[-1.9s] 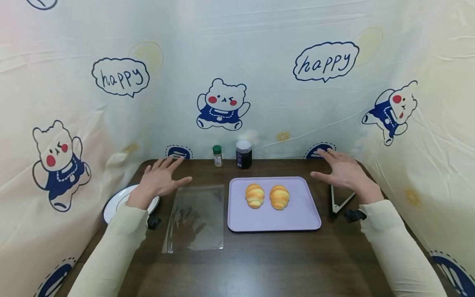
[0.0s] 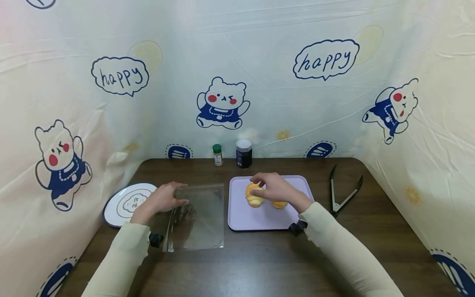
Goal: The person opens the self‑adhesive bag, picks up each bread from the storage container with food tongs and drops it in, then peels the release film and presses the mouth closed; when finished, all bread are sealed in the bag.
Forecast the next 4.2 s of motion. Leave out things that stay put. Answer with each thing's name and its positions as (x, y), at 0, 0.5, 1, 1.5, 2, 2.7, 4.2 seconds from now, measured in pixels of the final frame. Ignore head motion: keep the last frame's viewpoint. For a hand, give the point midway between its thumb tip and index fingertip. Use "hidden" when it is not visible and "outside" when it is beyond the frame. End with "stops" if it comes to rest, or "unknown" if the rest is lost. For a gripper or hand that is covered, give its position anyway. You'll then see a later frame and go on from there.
left hand: (180, 194) (180, 196) (179, 199) (177, 202) (178, 204) (177, 208) (179, 190)
right hand: (244, 188) (226, 196) (215, 201) (211, 204) (211, 209) (211, 211) (224, 180)

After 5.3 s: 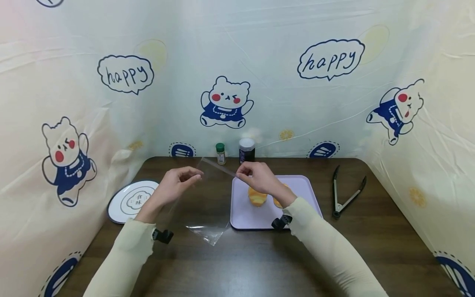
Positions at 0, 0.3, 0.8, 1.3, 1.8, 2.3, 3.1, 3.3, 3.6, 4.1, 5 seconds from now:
clear plastic self-adhesive bag: (204, 202) (205, 202) (206, 203) (207, 203) (210, 200) (212, 202) (215, 202) (216, 201) (217, 201) (217, 199) (223, 179)
left hand: (194, 176) (196, 177) (198, 178) (200, 176) (196, 172) (218, 185) (228, 184) (226, 186) (228, 190) (223, 187) (215, 182)

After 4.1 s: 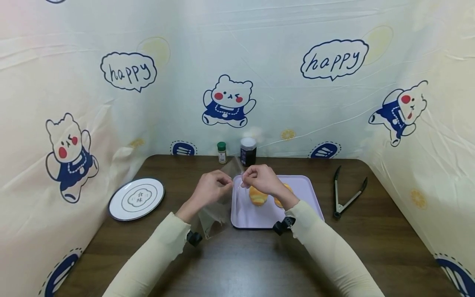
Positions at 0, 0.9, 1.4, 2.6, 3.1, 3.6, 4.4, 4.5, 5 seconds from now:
clear plastic self-adhesive bag: (218, 197) (225, 178) (225, 182) (222, 183) (219, 185) (217, 187) stops
left hand: (225, 185) (216, 181) (220, 187) (222, 185) (221, 185) (215, 184) (216, 184) stops

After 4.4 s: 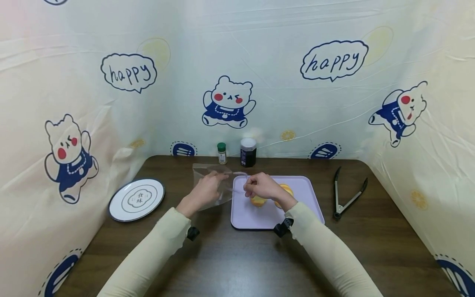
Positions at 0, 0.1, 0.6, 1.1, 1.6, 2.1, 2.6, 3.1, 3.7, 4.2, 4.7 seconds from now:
black-tipped metal food tongs: (347, 196) (347, 196) (347, 196) (347, 196) (347, 196) (347, 196) (347, 195) (344, 192) (348, 190) (347, 189) (330, 181)
right hand: (238, 189) (238, 189) (241, 187) (271, 180) (305, 181) (331, 193) (342, 194) (341, 195) (346, 198) (344, 198) (332, 187)

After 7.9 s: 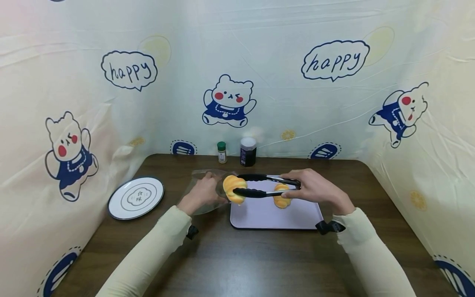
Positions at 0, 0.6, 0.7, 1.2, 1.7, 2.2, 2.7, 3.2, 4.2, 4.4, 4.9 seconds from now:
black-tipped metal food tongs: (269, 186) (265, 184) (265, 184) (264, 184) (264, 186) (262, 186) (262, 186) (261, 186) (261, 191) stops
right hand: (274, 187) (268, 186) (268, 186) (266, 186) (266, 187) (264, 188) (262, 187) (262, 188) (260, 192) (262, 194) (262, 197)

